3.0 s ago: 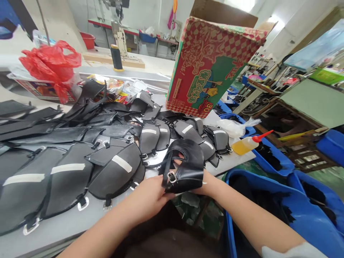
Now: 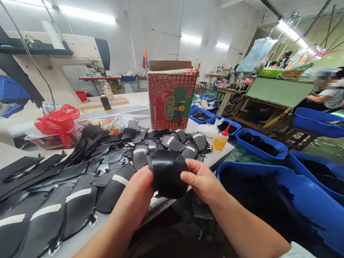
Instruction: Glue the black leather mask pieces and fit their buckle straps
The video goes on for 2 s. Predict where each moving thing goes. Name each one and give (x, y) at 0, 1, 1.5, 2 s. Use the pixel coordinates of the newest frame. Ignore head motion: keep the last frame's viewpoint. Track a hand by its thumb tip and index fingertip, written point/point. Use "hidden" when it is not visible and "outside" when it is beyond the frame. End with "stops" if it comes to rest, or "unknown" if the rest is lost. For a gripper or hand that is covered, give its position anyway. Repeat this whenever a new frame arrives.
black leather mask with buckled strap: (168, 173) (213, 191) hidden hidden
right hand: (180, 178)/(180, 177) (246, 172)/(218, 176) unknown

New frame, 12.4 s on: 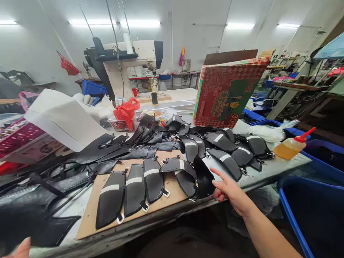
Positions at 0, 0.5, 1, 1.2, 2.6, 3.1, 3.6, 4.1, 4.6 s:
curved black leather piece with buckles: (201, 179) (207, 180) (217, 190) (217, 195) (256, 194) (200, 200) (160, 203) (190, 190) (232, 187)
black leather piece with white tape: (178, 168) (181, 168) (152, 148) (153, 153) (194, 156) hidden hidden hidden hidden
black leather panel with straps: (32, 215) (32, 215) (32, 215) (32, 215) (32, 215) (32, 215) (32, 215) outside (91, 185)
right hand: (212, 179)/(210, 169) (217, 188)/(208, 182) (223, 190)/(215, 187) (219, 189)/(214, 187) (248, 197)/(242, 194) (193, 189)/(189, 192) (143, 222)/(142, 215) (174, 204)/(178, 195) (210, 190)/(203, 193)

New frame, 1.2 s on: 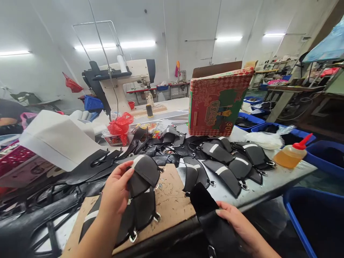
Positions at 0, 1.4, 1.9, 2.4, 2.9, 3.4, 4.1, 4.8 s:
curved black leather piece with buckles: (212, 221) (256, 220) (190, 232) (145, 236) (179, 218) (220, 219) (231, 201) (224, 199)
black leather piece with white tape: (142, 173) (188, 172) hidden hidden hidden hidden hidden hidden
black leather panel with straps: (24, 233) (24, 233) (24, 233) (24, 233) outside (61, 224) (159, 205) (153, 210)
left hand: (139, 168)/(134, 162) (187, 182)/(180, 172) (165, 245)/(163, 240) outside outside (83, 183)/(90, 182) (195, 213)/(198, 214) (193, 218)/(197, 217)
right hand: (215, 213)/(210, 210) (246, 225)/(241, 219) (181, 218)/(180, 219) outside/(126, 250) (161, 236)/(167, 224) (195, 223)/(192, 224) (201, 209)/(201, 196) (197, 212)/(199, 196)

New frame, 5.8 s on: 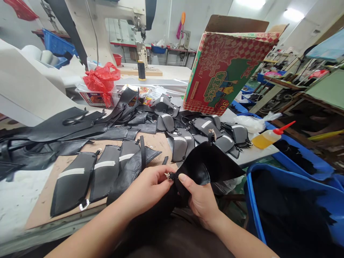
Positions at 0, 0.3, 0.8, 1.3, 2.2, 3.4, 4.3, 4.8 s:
curved black leather piece with buckles: (207, 166) (202, 167) (203, 157) (197, 150) (190, 160) (197, 218) hidden hidden
black leather panel with straps: (132, 172) (132, 172) (136, 172) (139, 166) (142, 163) (127, 190) (129, 184) (156, 221)
black leather piece with white tape and buckle: (127, 156) (127, 156) (127, 156) (127, 156) (127, 156) (127, 156) (146, 147) (145, 156)
left hand: (177, 180)/(183, 183) (176, 183)/(179, 183) (184, 170)/(177, 176) (182, 162)/(176, 161) (188, 159)/(179, 159) (178, 249)/(144, 239) unknown
right hand: (180, 175)/(181, 165) (178, 176)/(179, 163) (184, 180)/(181, 166) (187, 167)/(187, 161) (189, 174)/(190, 162) (151, 186)/(145, 169) (141, 169)/(137, 157) (176, 239)/(170, 207)

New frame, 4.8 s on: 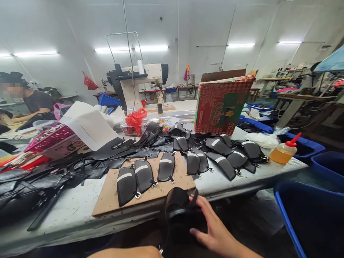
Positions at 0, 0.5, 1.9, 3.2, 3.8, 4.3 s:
curved black leather piece with buckles: hidden hidden outside (185, 250) (209, 209) (199, 185)
black leather panel with straps: (179, 211) (185, 225) outside outside (200, 227) (202, 219)
right hand: (196, 229)/(189, 202) (202, 239)/(200, 240) (190, 233)/(181, 238) (188, 221)/(182, 228) (212, 215)/(221, 220) (208, 203)/(214, 204)

